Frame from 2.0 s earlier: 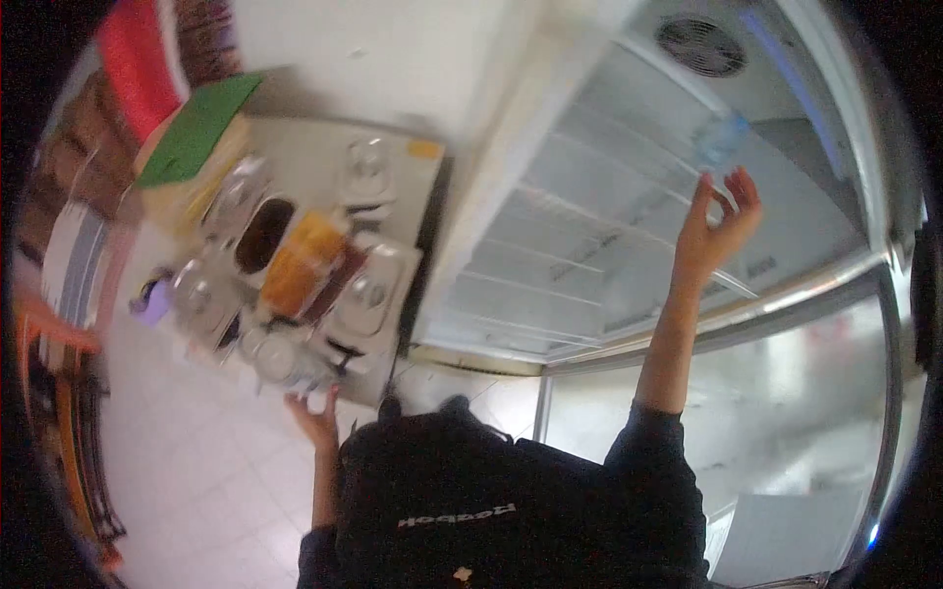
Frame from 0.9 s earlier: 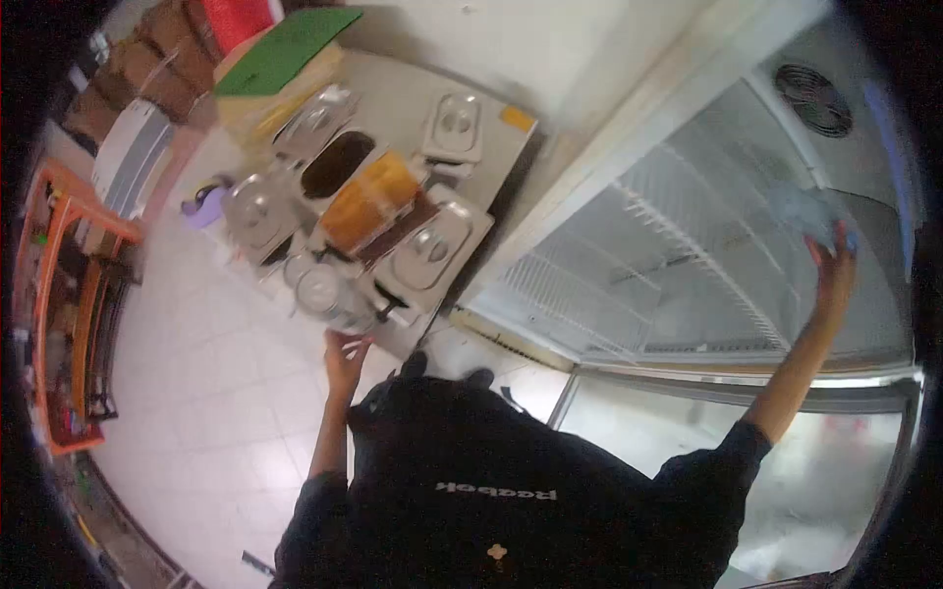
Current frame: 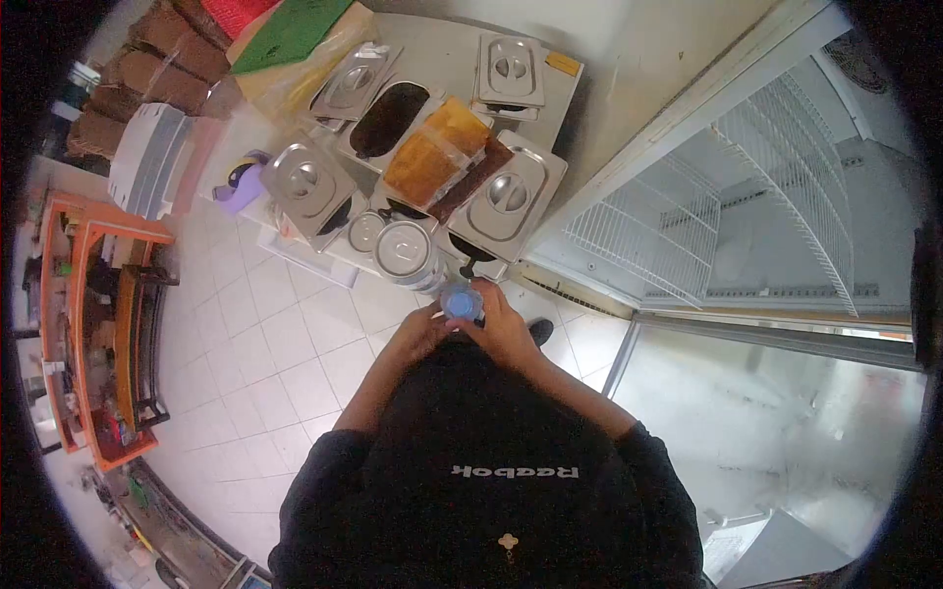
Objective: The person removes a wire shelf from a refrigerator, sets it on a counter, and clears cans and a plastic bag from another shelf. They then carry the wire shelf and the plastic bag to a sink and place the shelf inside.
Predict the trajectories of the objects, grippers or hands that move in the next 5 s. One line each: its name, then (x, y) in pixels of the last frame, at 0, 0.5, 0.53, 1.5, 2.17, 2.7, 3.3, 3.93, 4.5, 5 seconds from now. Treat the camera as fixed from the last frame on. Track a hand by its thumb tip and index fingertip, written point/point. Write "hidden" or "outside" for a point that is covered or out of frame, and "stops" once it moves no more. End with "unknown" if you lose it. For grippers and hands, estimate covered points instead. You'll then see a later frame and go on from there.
clear plastic bottle with blue cap: (461, 302) (466, 291) (466, 291) (506, 321) (506, 321) (506, 321) (506, 321) (506, 321) hidden hidden
white wire shelf: (791, 184) (791, 184) (791, 184) (834, 231) (875, 254) (859, 332) (804, 516) outside outside outside
left hand: (450, 312)/(457, 304) (450, 301)/(463, 294) (448, 299)/(462, 294) (775, 208)/(766, 196) (847, 282)/(836, 202) (780, 416)/(793, 299) outside/(711, 556) outside outside outside
right hand: (459, 322)/(478, 283) (491, 303)/(503, 274) (491, 302)/(502, 273) (851, 330)/(847, 299) (863, 368)/(868, 331) (828, 462)/(842, 420) outside/(776, 568) outside outside outside

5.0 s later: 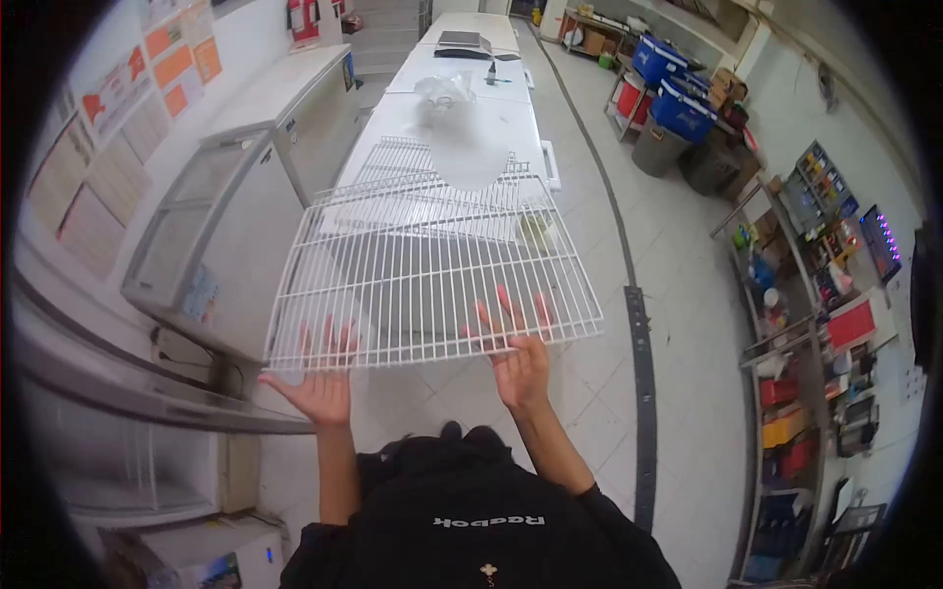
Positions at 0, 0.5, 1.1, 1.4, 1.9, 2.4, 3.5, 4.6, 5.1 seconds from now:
white wire shelf: (432, 268) (430, 189) (433, 189) (432, 188) (450, 204) (474, 204) (597, 117) (598, 62) (559, 58)
white wire shelf: (439, 188) (439, 188) (439, 188) (437, 189) (451, 201) (474, 200) (600, 118) (598, 64) (561, 62)
clear plastic bag with cup inside: (538, 228) (538, 228) (538, 228) (540, 218) (606, 234) (664, 214) (649, 110) (603, 56) (580, 43)
left hand: (264, 372)/(310, 323) (341, 215)/(341, 204) (387, 222)/(387, 239) (433, 216)/(435, 226) (440, 238)/(438, 240) (479, 243)/(469, 241) (609, 119)/(607, 124) (595, 63)/(592, 66) (559, 56)/(552, 57)
right hand: (517, 346)/(538, 296) (464, 214)/(482, 203) (510, 237)/(517, 244) (527, 220)/(565, 194) (602, 229)/(628, 211) (669, 210)/(677, 193) (652, 105)/(651, 96) (606, 54)/(602, 48) (582, 39)/(579, 34)

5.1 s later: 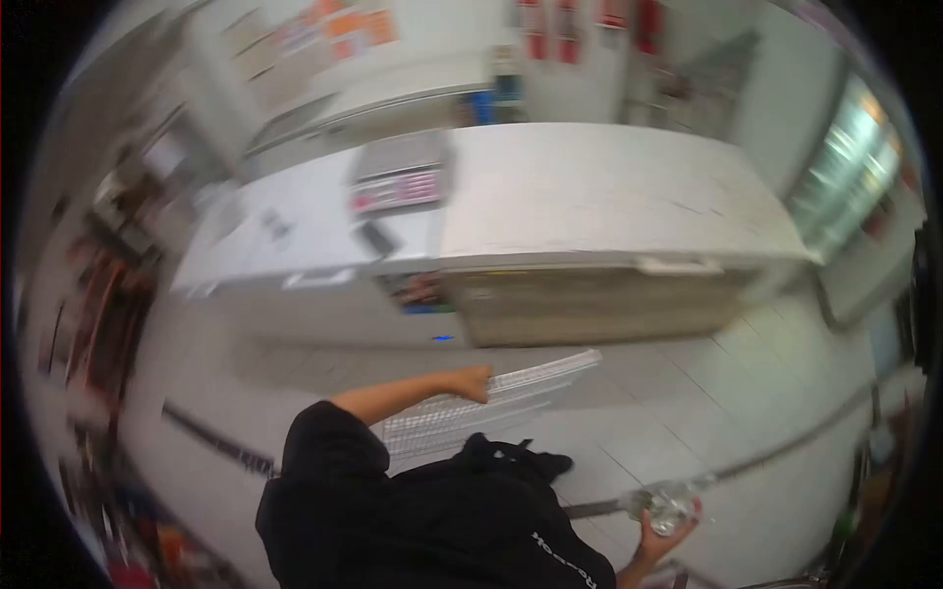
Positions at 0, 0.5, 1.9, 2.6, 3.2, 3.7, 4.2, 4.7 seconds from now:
white wire shelf: (479, 401) (757, 315) (843, 272) (881, 292) (891, 278) (893, 261) (889, 249) (891, 246)
white wire shelf: (483, 411) (757, 321) hidden (882, 294) hidden hidden hidden hidden
clear plastic bag with cup inside: (663, 507) (805, 473) hidden hidden hidden hidden hidden (878, 169)
left hand: (482, 397)/(490, 377) (744, 306)/(747, 294) (839, 259)/(836, 256) (879, 280)/(877, 277) (890, 280)/(887, 276) (894, 265)/(890, 262) (892, 257)/(890, 255) (895, 253)/(892, 252)
right hand: (645, 513)/(696, 500) (791, 466)/(804, 484) unknown

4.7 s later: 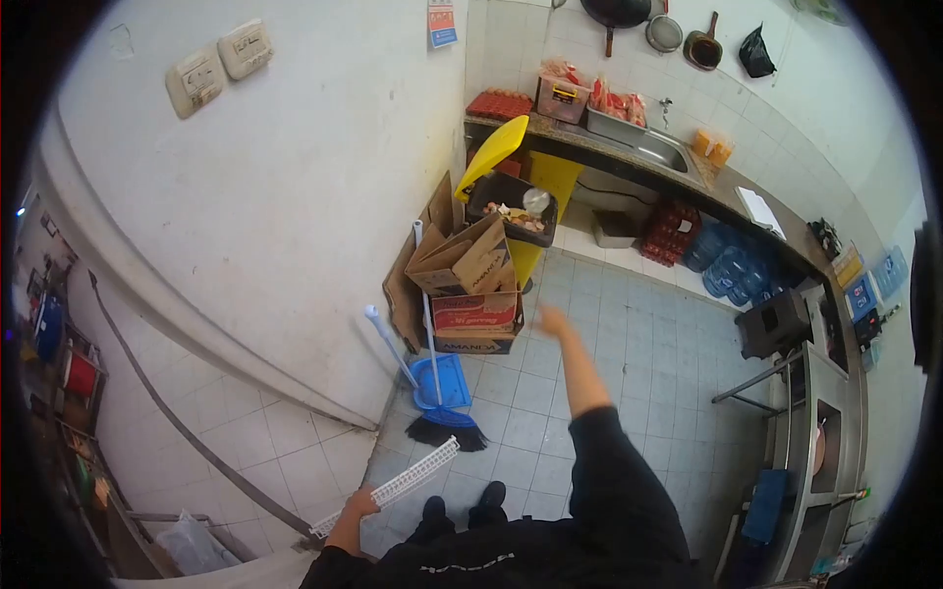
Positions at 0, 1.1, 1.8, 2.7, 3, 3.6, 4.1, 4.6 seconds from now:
white wire shelf: (398, 483) (668, 480) hidden hidden hidden hidden (803, 571) (793, 556)
white wire shelf: hidden (665, 488) hidden hidden hidden hidden (803, 568) (793, 560)
left hand: (379, 509)/(374, 493) (666, 473)/(665, 458) unknown
right hand: (528, 326)/(535, 297) outside (830, 544)/(832, 530) unknown

